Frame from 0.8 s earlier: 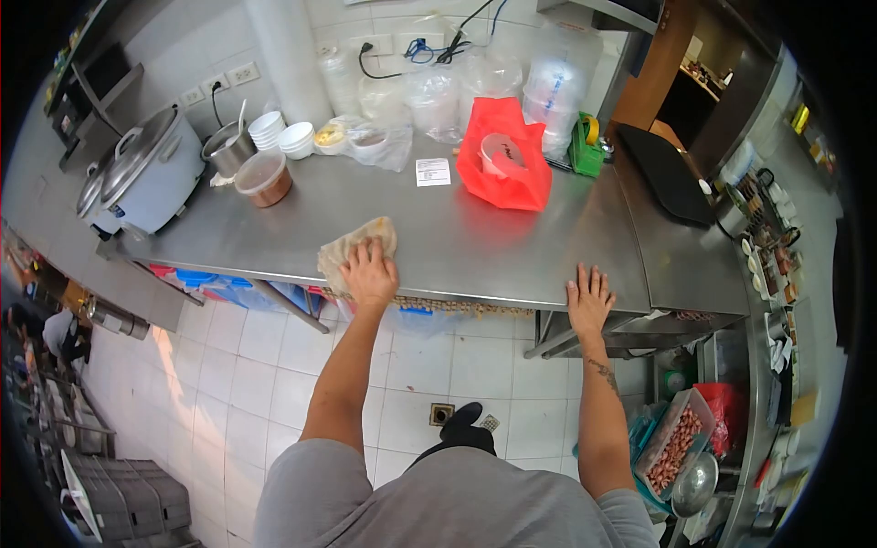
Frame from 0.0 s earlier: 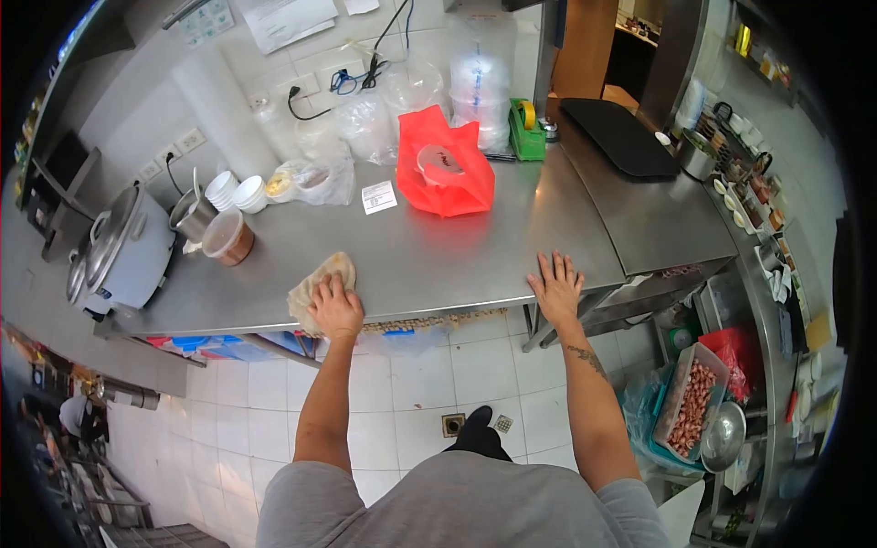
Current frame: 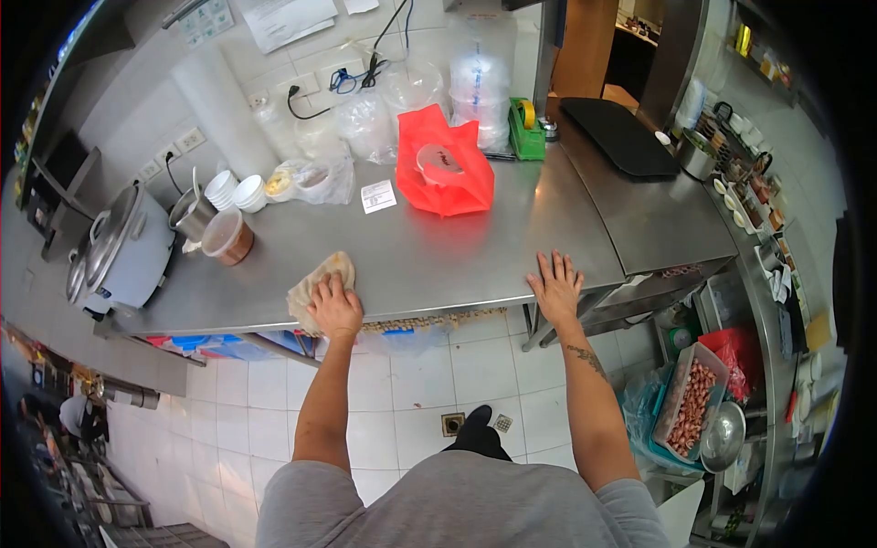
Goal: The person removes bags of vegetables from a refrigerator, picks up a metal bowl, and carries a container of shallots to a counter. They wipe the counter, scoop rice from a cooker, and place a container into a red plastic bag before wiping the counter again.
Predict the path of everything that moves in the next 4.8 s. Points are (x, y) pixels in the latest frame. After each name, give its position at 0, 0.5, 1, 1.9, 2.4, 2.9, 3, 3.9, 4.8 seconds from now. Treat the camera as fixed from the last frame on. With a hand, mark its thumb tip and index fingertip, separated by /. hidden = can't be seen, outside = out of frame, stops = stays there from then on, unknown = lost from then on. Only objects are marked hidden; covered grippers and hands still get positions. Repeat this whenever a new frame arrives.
beige wiping cloth: (321, 286) (324, 286) (526, 257) (620, 226) (697, 217) (725, 233) (737, 251) (766, 290) (758, 273)
left hand: (346, 292)/(336, 273) (348, 291)/(339, 271) (531, 272)/(539, 249) (622, 216)/(629, 208) (699, 208)/(704, 206) (730, 239)/(734, 234) (742, 251)/(746, 246) (767, 300)/(775, 299) (765, 281)/(771, 280)
right hand: (530, 277)/(542, 255) (531, 276)/(549, 252) (562, 394)/(555, 397) (630, 437)/(626, 438) (653, 412)/(647, 415) (637, 428)/(634, 428) (622, 435)/(620, 436) (650, 417)/(644, 419) (627, 407)/(621, 408)

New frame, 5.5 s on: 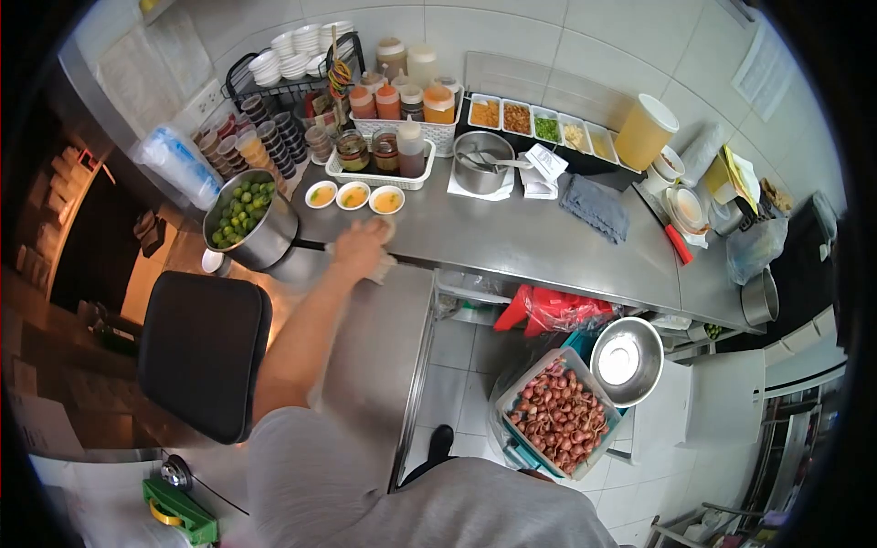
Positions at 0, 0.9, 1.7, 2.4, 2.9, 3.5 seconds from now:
beige wiping cloth: (364, 252) (502, 223) (558, 404) outside outside outside
left hand: (376, 248)/(384, 226) (515, 225)/(507, 206) (558, 390)/(563, 379) outside outside outside
right hand: (522, 472)/(518, 468) (516, 491)/(514, 487) (552, 504)/(545, 497) outside outside outside

